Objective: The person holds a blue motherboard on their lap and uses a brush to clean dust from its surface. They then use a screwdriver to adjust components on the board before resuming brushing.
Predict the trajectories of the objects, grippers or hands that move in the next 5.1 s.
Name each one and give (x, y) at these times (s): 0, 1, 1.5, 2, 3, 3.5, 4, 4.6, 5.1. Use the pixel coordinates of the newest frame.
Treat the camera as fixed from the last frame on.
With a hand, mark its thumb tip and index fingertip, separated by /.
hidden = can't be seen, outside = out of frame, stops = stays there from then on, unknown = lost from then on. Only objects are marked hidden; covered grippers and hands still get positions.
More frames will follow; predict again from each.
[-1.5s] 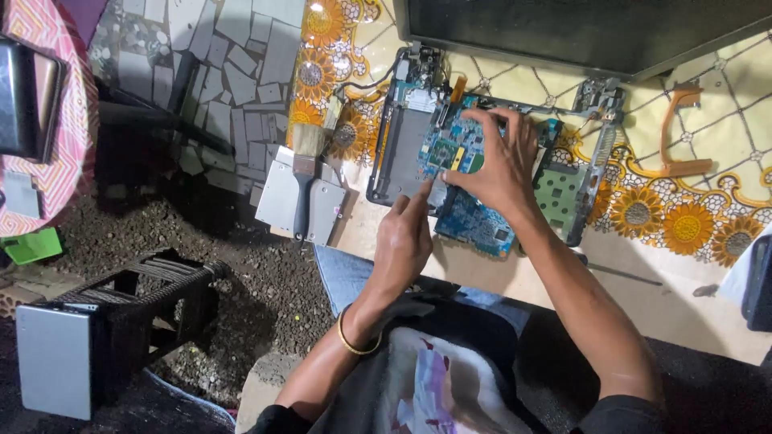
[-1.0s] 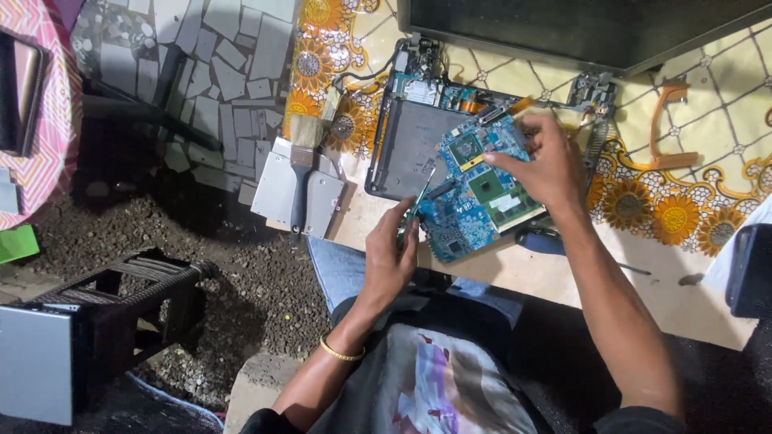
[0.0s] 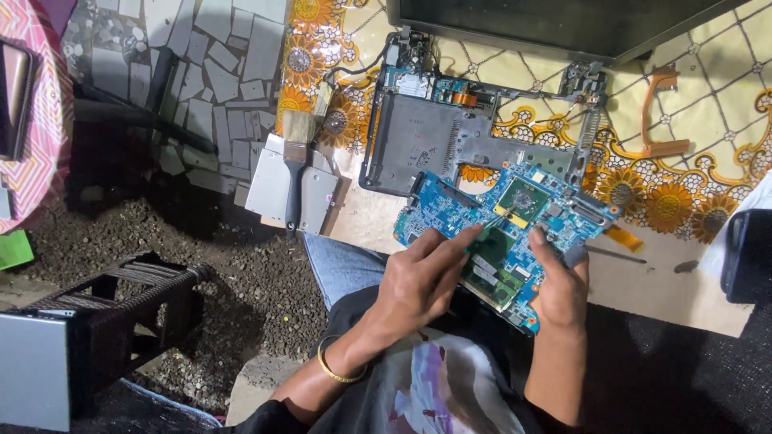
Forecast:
blue laptop motherboard: (501, 231) (466, 241) (457, 245) (453, 247) stops
small green-handled screwdriver: (480, 233) (471, 247) (457, 254) (458, 253) (454, 254) stops
left hand: (460, 257)/(479, 232) (448, 288)/(460, 256) (433, 288)/(445, 261) (433, 289)/(446, 263) (433, 291)/(441, 260) (431, 287)/(440, 261) (432, 292)/(441, 263) (426, 284)/(442, 257) (431, 291)/(438, 262)
right hand: (527, 227)/(556, 231) (501, 249)/(522, 229) (489, 251)/(507, 240) (484, 253)/(504, 239) (488, 251)/(496, 248) (484, 250)/(492, 235) (479, 252)/(491, 230) (468, 244)/(498, 243) (483, 252)/(492, 246)

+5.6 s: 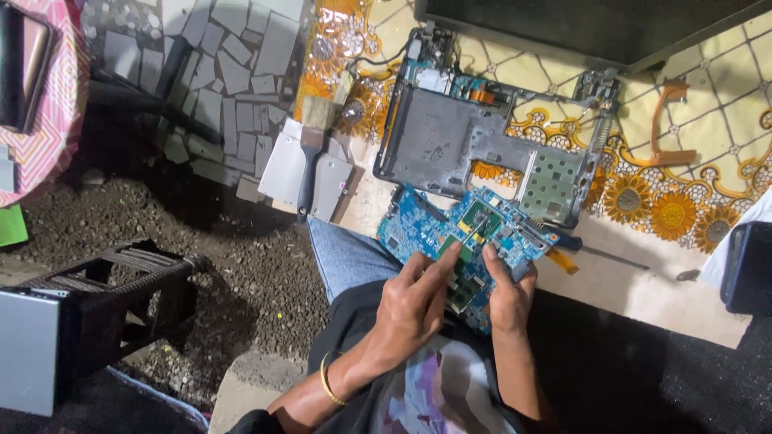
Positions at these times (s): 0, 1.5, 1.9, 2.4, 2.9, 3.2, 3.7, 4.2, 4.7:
blue laptop motherboard: (461, 242) (461, 248) (462, 249) (458, 247) (479, 250) (518, 254) (503, 254) (496, 249) (414, 222)
small green-handled screwdriver: (466, 239) (464, 245) (452, 243) (450, 244) (377, 251) (351, 205) (368, 208) stops
paintbrush with dark handle: (311, 149) (311, 149) (311, 149) (311, 149) (311, 149) (311, 149) (311, 153) (358, 190) (356, 231)
left hand: (440, 274)/(455, 245) (439, 283)/(449, 256) (438, 285)/(446, 252) (438, 287)/(444, 251) (393, 247)/(392, 222) (368, 217)/(349, 187) (316, 190)/(295, 183) (342, 222)/(339, 207) (339, 275)/(337, 261)
right hand: (490, 250)/(501, 233) (493, 260)/(499, 245) (492, 261)/(500, 242) (487, 262)/(490, 251) (510, 251)/(518, 236) (557, 258)/(561, 254) (543, 258)/(541, 256) (536, 253)/(537, 242) (433, 220)/(445, 202)

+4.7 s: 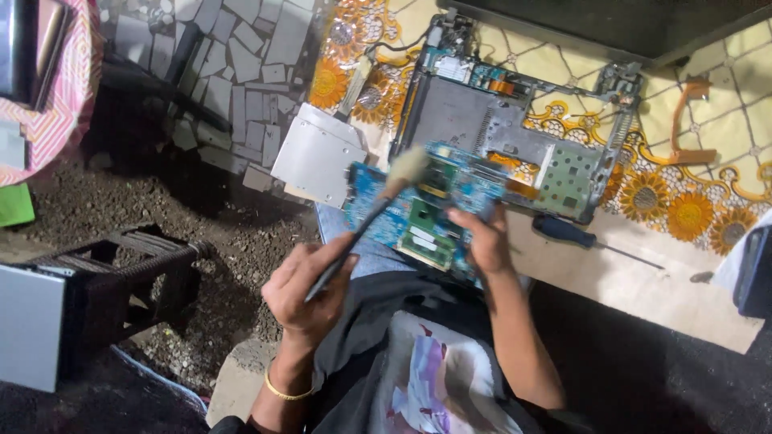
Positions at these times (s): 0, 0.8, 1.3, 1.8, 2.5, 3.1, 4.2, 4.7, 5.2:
blue laptop motherboard: (426, 210) (438, 203) (448, 214) (448, 218) (450, 221) (458, 220) (488, 231) (507, 230) (517, 229)
paintbrush with dark handle: (376, 209) (426, 257) (422, 257) (419, 274) (451, 269) (435, 278) (319, 203) (292, 179) (320, 152)
left hand: (353, 257)/(352, 242) (401, 315)/(406, 286) (413, 291)/(418, 273) (433, 282)/(437, 254) (456, 273)/(465, 255) (444, 286)/(448, 257) (348, 183)/(342, 179) (291, 186)/(283, 175) (337, 186)/(346, 182)
right hand: (445, 208)/(457, 190) (481, 210)/(491, 184) (485, 229)/(493, 216) (479, 233)/(500, 236) (502, 236)/(496, 230) (483, 239)/(510, 205) (520, 248)/(539, 216) (543, 255)/(566, 216) (550, 255)/(578, 218)

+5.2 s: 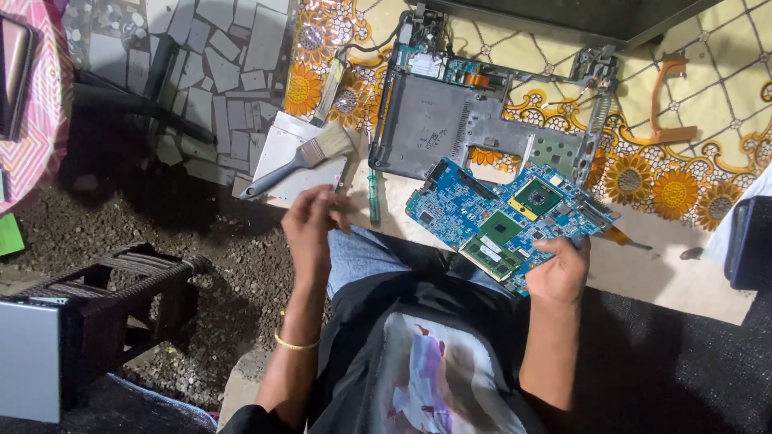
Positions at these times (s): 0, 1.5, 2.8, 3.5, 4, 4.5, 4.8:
blue laptop motherboard: (507, 223) (487, 231) (477, 235) (479, 214) (483, 196) stops
small green-handled screwdriver: (374, 195) (469, 265) (450, 222) (450, 201) (450, 183) stops
left hand: (322, 192)/(331, 187) (457, 275)/(462, 253) (425, 240)/(435, 223) (424, 227)/(439, 206) (425, 218)/(438, 198) (429, 213)/(444, 191) (423, 220)/(440, 195)
right hand: (541, 247)/(566, 209) (529, 245)/(537, 237) (510, 214)/(523, 230) (499, 181)/(514, 158) (477, 156)/(518, 158) (473, 155)/(511, 156) (475, 153)/(513, 153)

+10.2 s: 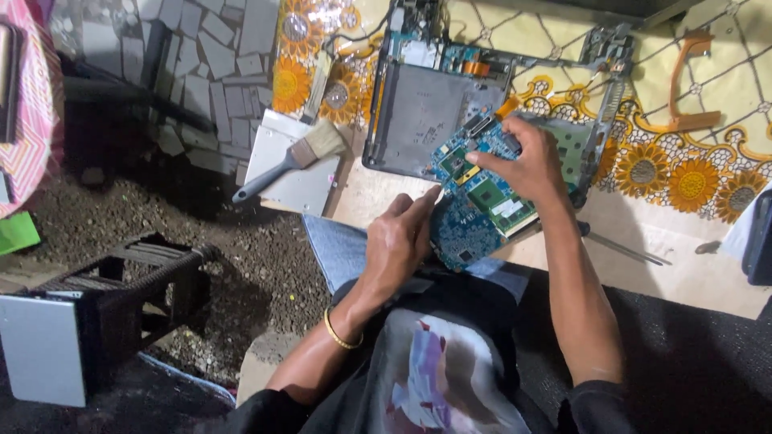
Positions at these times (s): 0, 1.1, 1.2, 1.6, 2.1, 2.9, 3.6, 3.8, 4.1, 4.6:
small green-handled screwdriver: (439, 194) (439, 193) (438, 192) (438, 192) (438, 193) (438, 190) (418, 193) (419, 191) (416, 192) (438, 189)
left hand: (423, 214)/(439, 189) (422, 216)/(437, 189) (423, 210)/(437, 184) (422, 212)/(437, 187) (425, 212)/(437, 188) (425, 206)/(438, 182) (420, 193)/(435, 176) (419, 193)/(434, 176) (416, 194)/(434, 175) (418, 208)/(437, 185)

